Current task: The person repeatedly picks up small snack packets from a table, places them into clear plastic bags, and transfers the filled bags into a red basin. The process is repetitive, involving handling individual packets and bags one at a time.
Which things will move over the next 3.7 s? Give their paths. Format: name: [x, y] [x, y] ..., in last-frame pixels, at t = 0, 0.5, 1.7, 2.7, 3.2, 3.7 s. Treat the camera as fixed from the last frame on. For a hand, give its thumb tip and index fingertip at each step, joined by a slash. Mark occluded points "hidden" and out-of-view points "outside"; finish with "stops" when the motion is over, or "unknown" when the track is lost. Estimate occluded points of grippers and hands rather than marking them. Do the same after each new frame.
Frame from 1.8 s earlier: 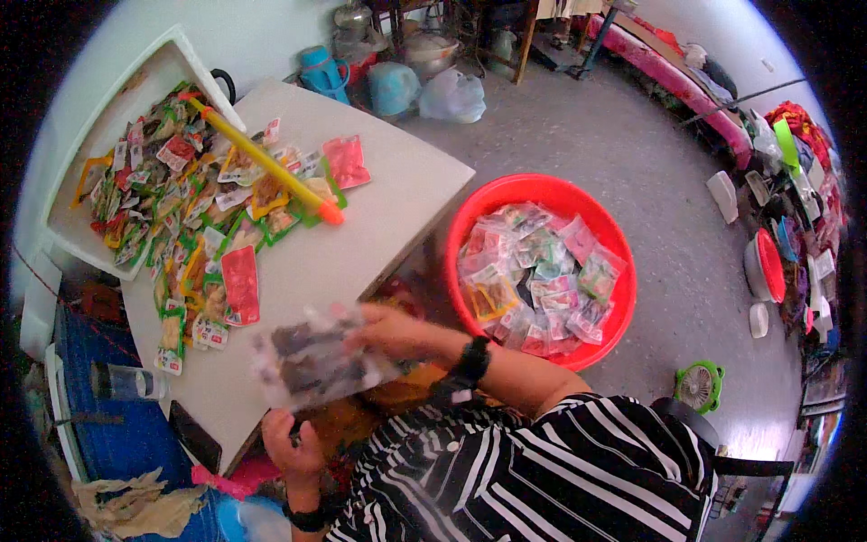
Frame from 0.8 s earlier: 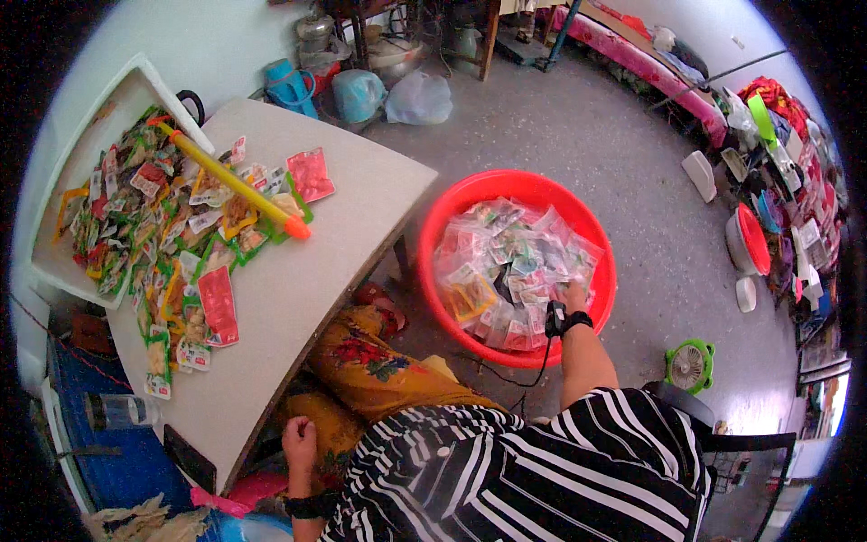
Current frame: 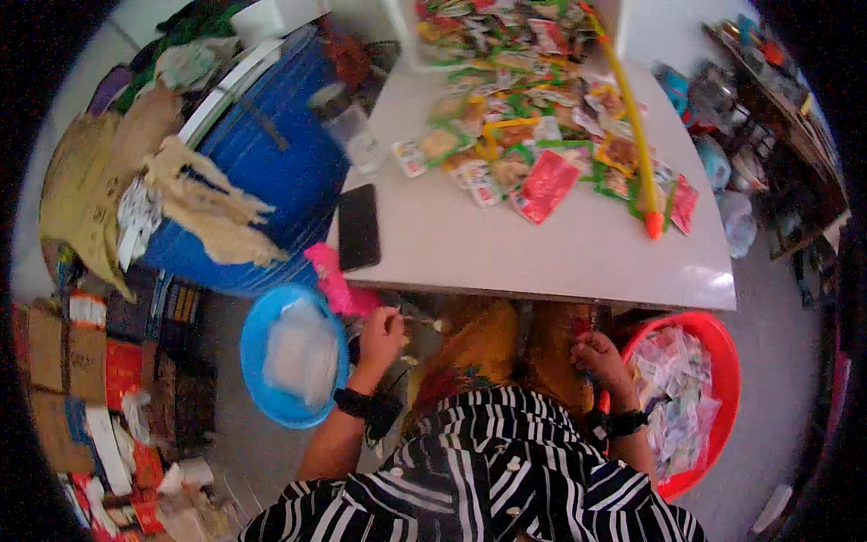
clear plastic bag: hidden hidden [359, 248] [496, 273] [496, 262] [488, 255]
left hand: [396, 319]/[393, 316] [304, 365]/[297, 363] [386, 264]/[385, 265] [490, 261]/[487, 240] [500, 269]/[490, 243] [475, 255]/[470, 234]
right hand: [582, 346]/[580, 341] [567, 340]/[564, 335] [517, 307]/[513, 300] [499, 250]/[502, 254] [505, 251]/[501, 248] [499, 253]/[499, 247]

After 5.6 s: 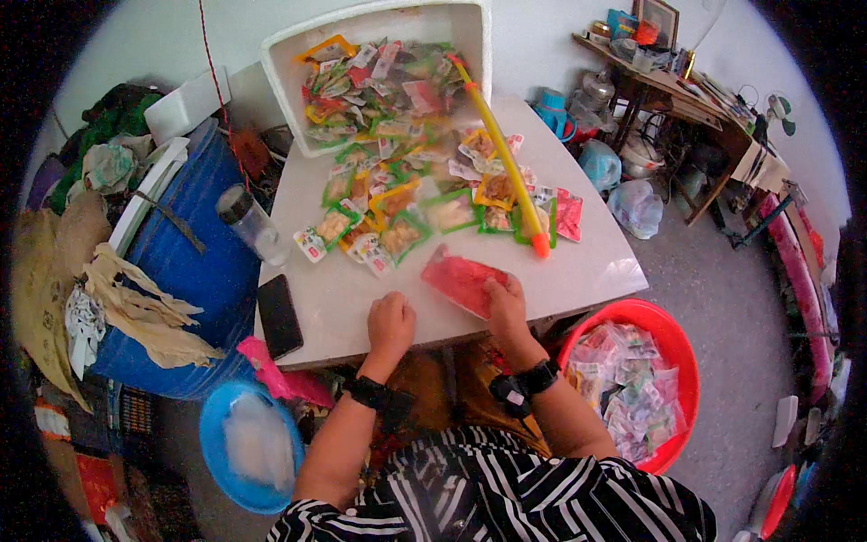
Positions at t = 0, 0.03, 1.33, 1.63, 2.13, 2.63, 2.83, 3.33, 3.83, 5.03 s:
red snack packet: [462, 280] [469, 280] [420, 307] [393, 293] [393, 293] [389, 295] [393, 292] [392, 293] [394, 295] [419, 296]
red snack packet: [568, 214] [568, 214] [568, 214] [568, 214] [566, 213] [578, 232] [589, 239] [599, 259] [490, 318] [391, 314]
left hand: [405, 306]/[402, 306] [405, 306]/[402, 305] [430, 315]/[426, 317] [431, 315]/[428, 314] [433, 318]/[429, 316] [431, 321]/[428, 317] [430, 322]/[428, 312] [427, 326]/[424, 317] [421, 320]/[418, 317] [445, 332]/[442, 330]
right hand: [488, 278]/[483, 268] [492, 279]/[487, 269] [452, 312]/[447, 313] [447, 298]/[445, 298] [564, 212]/[570, 203] [584, 245]/[591, 237] [597, 260]/[612, 250] [608, 276]/[613, 268] [530, 334]/[534, 326] [447, 327]/[443, 331]

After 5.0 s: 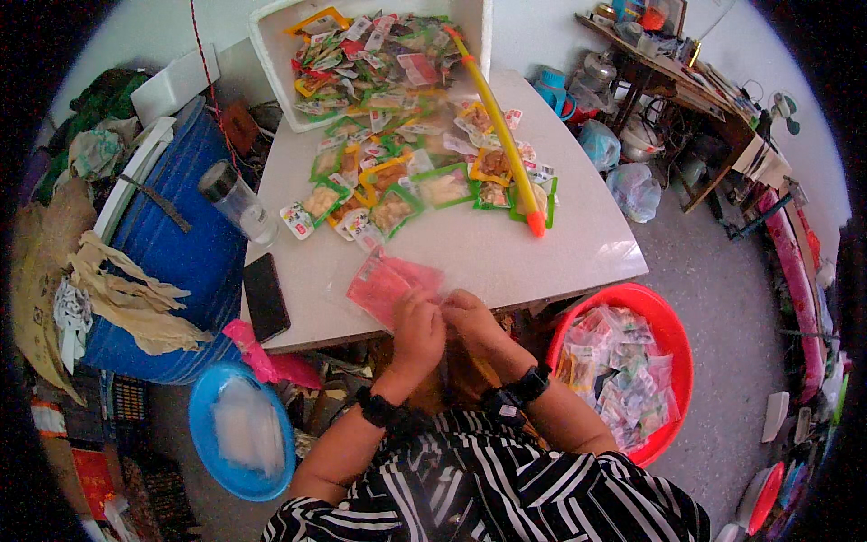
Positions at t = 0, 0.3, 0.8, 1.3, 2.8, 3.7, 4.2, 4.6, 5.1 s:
clear plastic bag: [390, 290] [391, 291] [404, 288] [435, 318] [605, 397] hidden hidden hidden hidden
red snack packet: [410, 275] [411, 277] [406, 273] [446, 330] [605, 407] hidden hidden hidden hidden
red snack packet: [381, 294] [378, 292] [377, 285] [420, 341] [591, 392] hidden hidden hidden hidden
clear plastic bag: hidden hidden hidden hidden hidden hidden hidden [247, 427] [210, 356]
left hand: [438, 313]/[435, 311] [440, 332]/[437, 317] [406, 307]/[408, 297] [389, 277]/[398, 273] [388, 360]/[389, 358] [337, 378]/[335, 376] [255, 435]/[244, 430] [260, 446]/[258, 449] [235, 386]/[235, 386]
right hand: [440, 308]/[436, 312] [451, 314]/[447, 310] [473, 320]/[471, 315] [467, 331]/[456, 309] [616, 405]/[619, 399] [483, 354]/[480, 344] [477, 353]/[472, 343] [479, 346]/[476, 335] [465, 363]/[460, 352]

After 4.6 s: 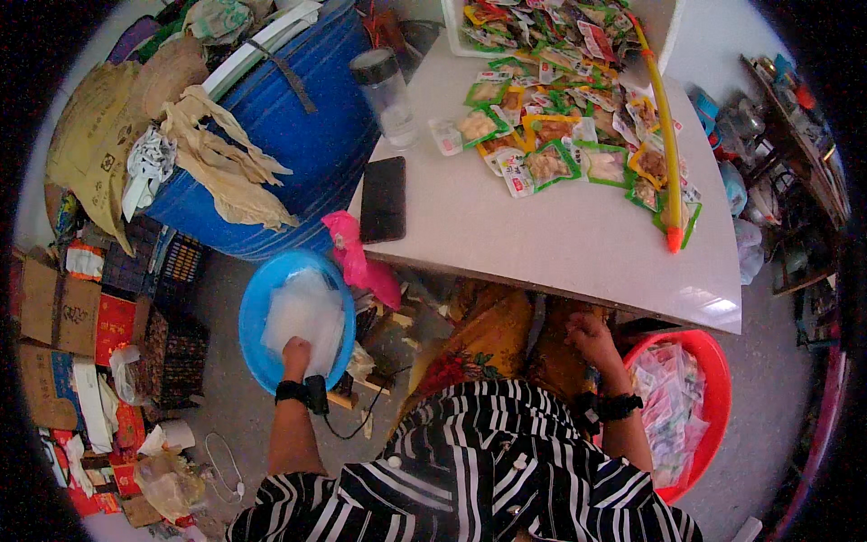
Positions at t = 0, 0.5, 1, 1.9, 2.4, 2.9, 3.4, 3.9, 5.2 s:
clear plastic bag: [301, 320] [301, 238] [523, 264] [535, 271] [532, 264] [527, 262] [529, 261] [526, 246] [495, 231]
left hand: [306, 343]/[302, 345] [317, 277]/[316, 277] [516, 262]/[510, 260] [531, 245]/[533, 254] [535, 246]/[532, 251] [534, 245]/[525, 251] [528, 244]/[525, 252] [526, 247]/[517, 253] [487, 238]/[481, 219]
right hand: [571, 331]/[572, 319] [559, 342]/[557, 329] [546, 255]/[546, 244] [542, 247]/[534, 254] [542, 248]/[536, 252] [538, 253]/[534, 257] [540, 246]/[537, 252] [536, 244]/[534, 249] [508, 186]/[526, 169]

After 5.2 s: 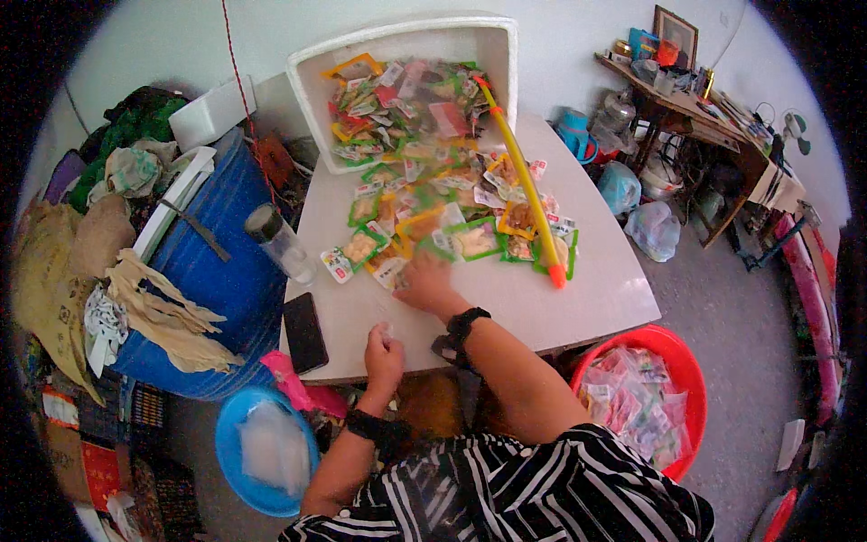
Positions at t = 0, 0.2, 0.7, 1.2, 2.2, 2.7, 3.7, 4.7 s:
clear plastic bag: [401, 332] [404, 333] [420, 326] [426, 327] [424, 330] [422, 320] stops
green-edged snack packet: [429, 260] [434, 286] [484, 321] [473, 336] [449, 333] [412, 316] stops
green-edged snack packet: [355, 251] [355, 251] [355, 251] [355, 251] [355, 251] [355, 251] [357, 250] [488, 316]
left hand: [394, 342]/[385, 326] [396, 344]/[388, 326] [419, 344]/[413, 325] [432, 336]/[426, 336] [451, 351]/[451, 337] [457, 345]/[458, 332] [353, 267]/[355, 271] [496, 361]/[495, 346]
right hand: [398, 291]/[410, 270] [414, 330]/[420, 307] [483, 362]/[478, 341] [501, 335]/[495, 322] [481, 345]/[481, 341] [461, 331]/[461, 322] [486, 323]/[486, 319] [511, 321]/[506, 316]

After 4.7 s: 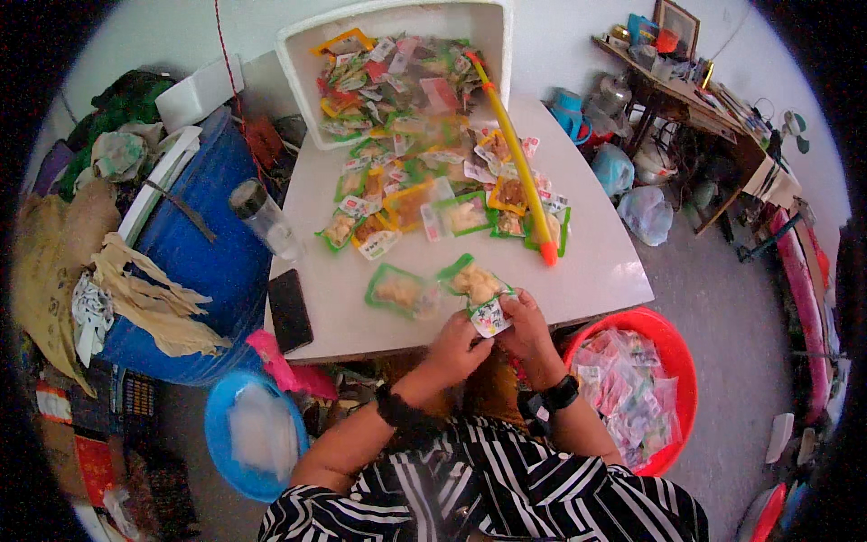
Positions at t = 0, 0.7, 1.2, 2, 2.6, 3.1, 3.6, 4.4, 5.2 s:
clear plastic bag: [412, 298] [410, 300] [414, 301] [410, 311] [401, 310] [404, 309] [435, 335] [633, 382] [593, 420]
green-edged snack packet: [402, 291] [401, 290] [403, 291] [398, 290] [400, 292] [402, 293] [448, 348] [635, 392] [593, 430]
green-edged snack packet: [478, 291] [493, 313] [465, 318] [400, 316] [384, 310] [382, 308] [442, 345] [624, 382] [583, 422]
left hand: [486, 339]/[485, 323] [440, 328]/[433, 326] [443, 327]/[438, 326] [435, 347]/[431, 344] [438, 371]/[432, 340] [410, 328]/[413, 316] [397, 305]/[417, 305] [406, 375]/[411, 374] [401, 371]/[404, 367]
right hand: [502, 298]/[497, 293] [518, 315]/[519, 309] [484, 316]/[481, 310] [433, 321]/[431, 323] [437, 348]/[434, 344] [482, 320]/[477, 317] [462, 345]/[450, 330] [652, 382]/[647, 378] [617, 419]/[617, 422]

